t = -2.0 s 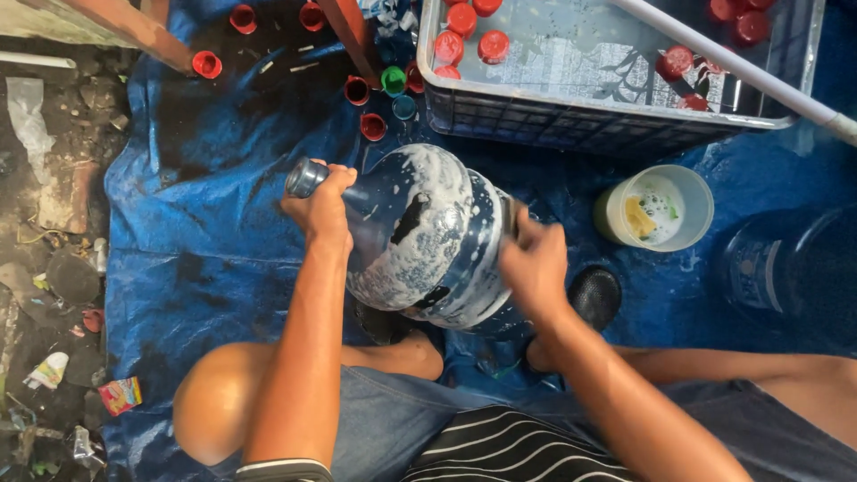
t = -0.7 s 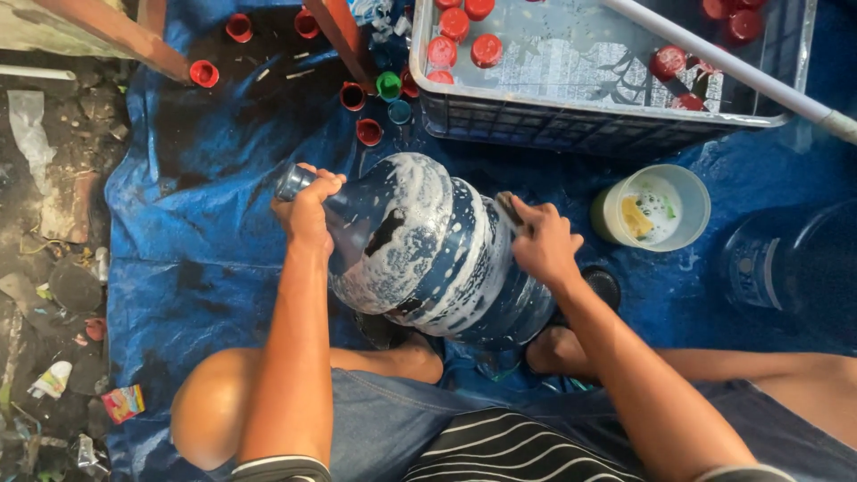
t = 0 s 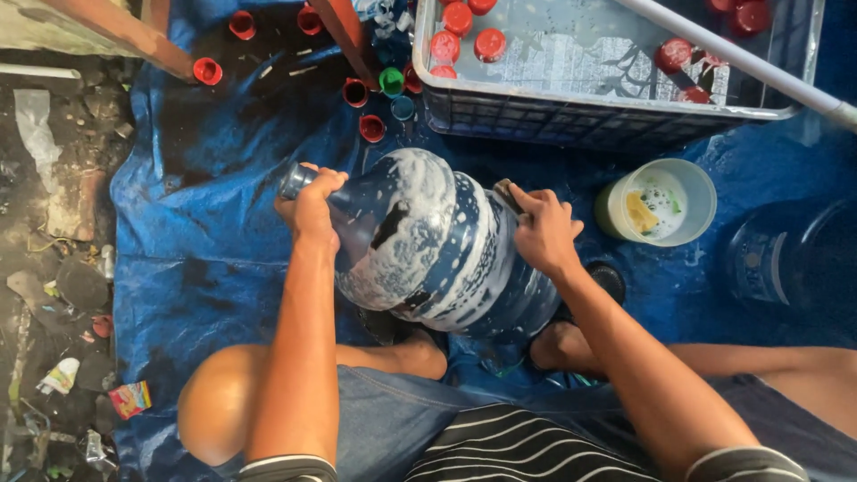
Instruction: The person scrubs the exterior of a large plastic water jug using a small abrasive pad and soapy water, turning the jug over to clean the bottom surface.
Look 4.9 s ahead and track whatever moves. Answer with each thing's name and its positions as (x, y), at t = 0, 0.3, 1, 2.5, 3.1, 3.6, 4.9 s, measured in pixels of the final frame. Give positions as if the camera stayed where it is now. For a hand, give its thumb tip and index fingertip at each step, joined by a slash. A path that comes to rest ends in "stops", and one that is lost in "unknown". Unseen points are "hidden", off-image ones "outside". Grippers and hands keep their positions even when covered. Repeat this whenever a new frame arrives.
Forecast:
large clear blue plastic water jug: (435, 244) (434, 228) (442, 220) (437, 215) (437, 214) (439, 217) (441, 237)
small dark abrasive pad: (508, 195) (466, 303) (645, 209) (493, 246) (481, 248) (482, 254) (520, 200)
left hand: (351, 176)/(318, 169) (316, 187)/(284, 210) (323, 178)/(287, 169) (331, 172)/(299, 200) (332, 167)/(294, 200) (340, 169)/(301, 194) (346, 180)/(317, 170)
right hand: (527, 221)/(510, 186) (498, 346)/(467, 305) (632, 220)/(653, 221) (512, 286)/(494, 251) (463, 274)/(488, 238) (466, 280)/(489, 243) (532, 228)/(522, 193)

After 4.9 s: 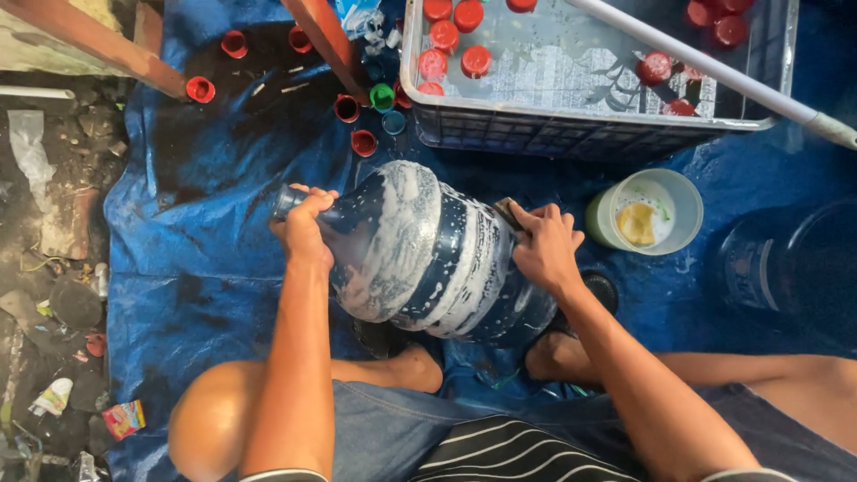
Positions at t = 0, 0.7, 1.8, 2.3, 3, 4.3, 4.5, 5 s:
large clear blue plastic water jug: (431, 252) (433, 246) (437, 222) (432, 225) (427, 242) (415, 252) (420, 251) (425, 245)
small dark abrasive pad: (508, 213) (516, 249) (617, 201) (523, 262) (547, 241) (627, 203) (634, 214) (546, 219)
left hand: (334, 200)/(307, 191) (335, 201)/(307, 194) (351, 200)/(324, 187) (336, 190)/(311, 195) (342, 196)/(316, 194) (320, 187)/(289, 195) (327, 195)/(309, 188) (332, 185)/(304, 180)
right hand: (521, 240)/(510, 206) (513, 280)/(519, 239) (618, 219)/(626, 202) (511, 288)/(532, 255) (547, 260)/(546, 231) (641, 231)/(637, 198) (626, 225)/(647, 223) (550, 231)/(543, 208)

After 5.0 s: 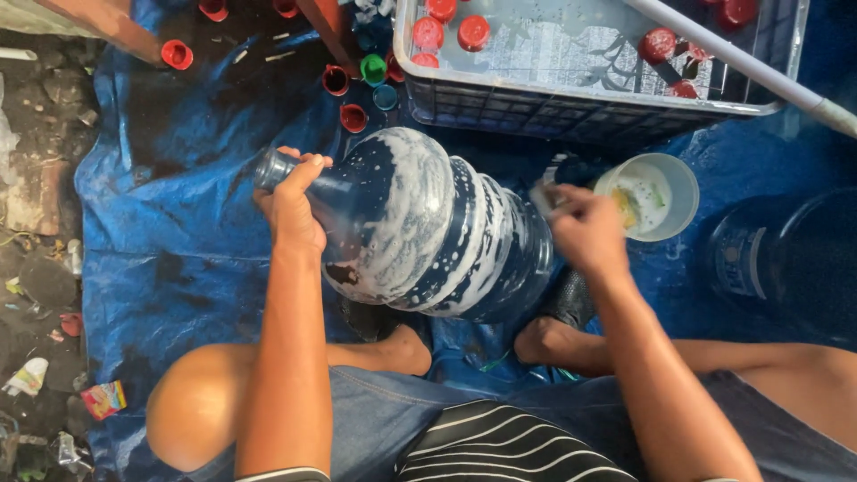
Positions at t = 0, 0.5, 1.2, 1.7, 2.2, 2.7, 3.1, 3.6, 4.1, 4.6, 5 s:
large clear blue plastic water jug: (422, 225) (408, 230) (406, 221) (408, 182) (406, 201) (414, 204) (417, 212) (417, 213) (415, 217) (409, 207) (394, 230)
small dark abrasive pad: (546, 201) (514, 216) (505, 194) (523, 195) (499, 239) (509, 179) (501, 218) (495, 250) (524, 248) (554, 235) (520, 239)
left hand: (324, 160)/(294, 153) (315, 179)/(287, 172) (306, 171)/(276, 164) (310, 170)/(285, 160) (295, 163)/(265, 163) (295, 158)/(276, 190) (295, 177)/(279, 202) (286, 194)/(276, 208) (291, 190)/(281, 200) (281, 180)/(270, 206) (263, 168)/(220, 209)
right hand: (551, 213)/(543, 189) (507, 239)/(513, 207) (500, 215)/(509, 187) (519, 223)/(532, 184) (486, 268)/(502, 232) (505, 213)/(512, 175) (484, 245)/(507, 212) (485, 275)/(500, 243) (505, 270)/(529, 245) (546, 260)/(559, 230) (518, 264)/(535, 231)

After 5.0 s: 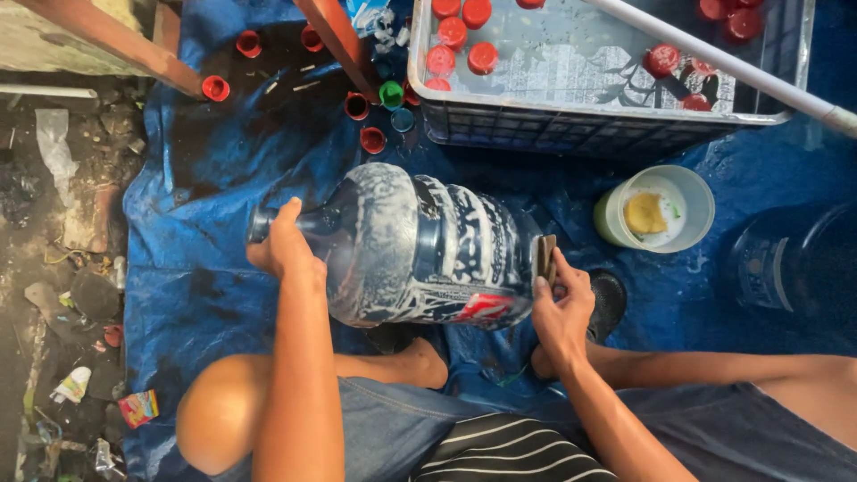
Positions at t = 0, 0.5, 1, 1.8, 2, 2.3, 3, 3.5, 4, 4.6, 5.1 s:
large clear blue plastic water jug: (422, 249) (406, 242) (407, 240) (406, 244) (408, 244) (401, 244) (401, 244) (403, 246) stops
small dark abrasive pad: (545, 257) (508, 238) (494, 271) (495, 272) (504, 252) (500, 265) (500, 268) (493, 294) (488, 283) (507, 260) (502, 283)
left hand: (303, 193)/(262, 231) (298, 183)/(253, 213) (287, 197)/(256, 214) (301, 185)/(254, 225) (309, 177)/(258, 223) (298, 177)/(266, 218) (294, 172)/(260, 215) (276, 191)/(254, 228) (297, 199)/(271, 243) (303, 201)/(280, 236) (302, 203)/(282, 230)
right hand: (543, 282)/(560, 249) (505, 268)/(512, 238) (497, 303)/(499, 268) (489, 299)/(499, 268) (497, 279)/(507, 250) (494, 291)/(506, 260) (493, 291)/(507, 260) (488, 316)/(495, 291) (487, 314)/(488, 285) (505, 290)/(510, 262) (504, 318)/(503, 289)

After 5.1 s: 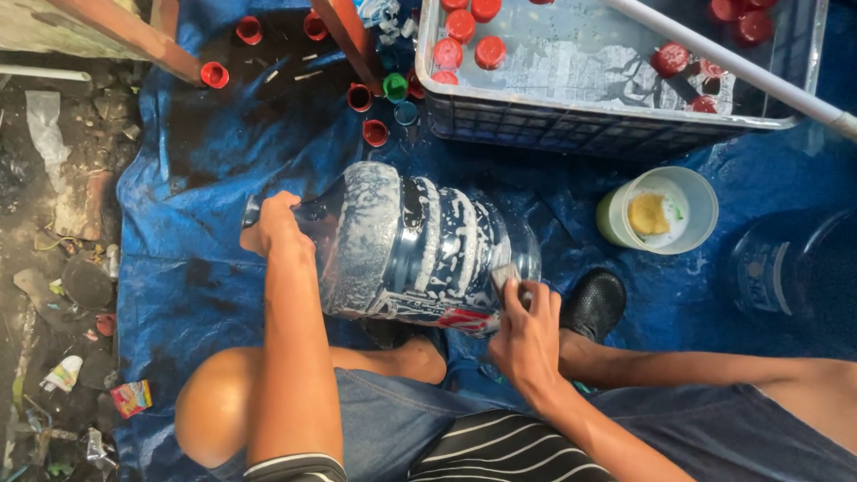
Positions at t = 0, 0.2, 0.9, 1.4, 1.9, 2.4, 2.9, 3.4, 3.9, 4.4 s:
large clear blue plastic water jug: (408, 245) (409, 246) (411, 243) (422, 222) (412, 229) stops
small dark abrasive pad: (505, 280) (515, 243) (499, 267) (524, 252) (502, 275) (506, 261) (520, 242) (499, 231) (507, 209) (503, 249)
left hand: (303, 195)/(281, 222) (303, 197)/(283, 221) (301, 202)/(278, 216) (309, 190)/(278, 190) (311, 160)/(280, 179) (302, 156)/(280, 206) (313, 171)/(254, 218) (308, 171)/(252, 217) (318, 170)/(257, 203) (318, 169)/(259, 216)
right hand: (507, 315)/(506, 285) (515, 270)/(518, 238) (500, 290)/(498, 263) (522, 283)/(531, 248) (506, 309)/(503, 276) (509, 293)/(507, 263) (513, 271)/(522, 242) (485, 258)/(504, 231) (497, 241)/(505, 224) (502, 283)/(503, 251)

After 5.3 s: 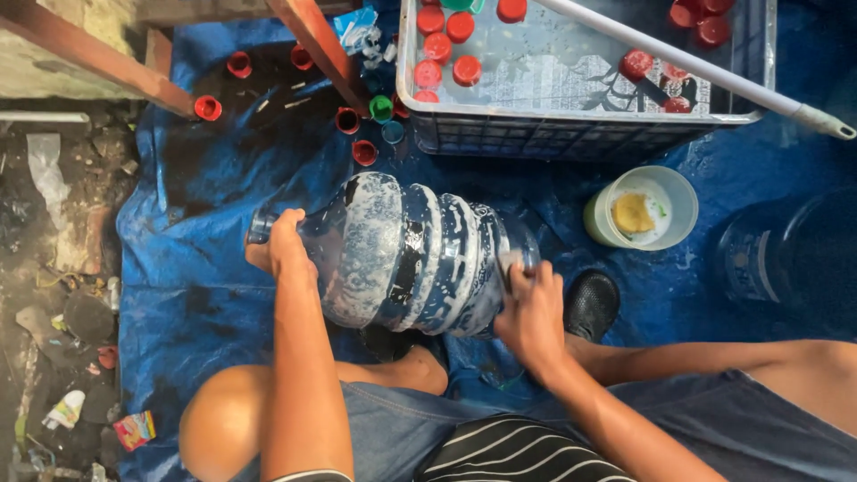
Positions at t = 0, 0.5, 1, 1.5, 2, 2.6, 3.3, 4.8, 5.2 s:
small dark abrasive pad: (510, 266) (493, 281) (503, 287) (634, 206) (576, 200) (486, 205) (486, 254) (494, 275) (491, 274)
left hand: (316, 192)/(257, 243) (318, 198)/(263, 223) (320, 213)/(272, 223) (308, 224)/(280, 210) (289, 205)/(261, 221) (308, 199)/(276, 208) (278, 196)/(259, 236) (296, 191)/(275, 229) (301, 190)/(287, 225)
right hand: (507, 303)/(510, 271) (481, 312)/(492, 283) (501, 318)/(508, 283) (625, 207)/(630, 206) (582, 216)/(583, 195) (483, 218)/(484, 209) (477, 284)/(490, 252) (491, 303)/(494, 273) (490, 306)/(490, 277)

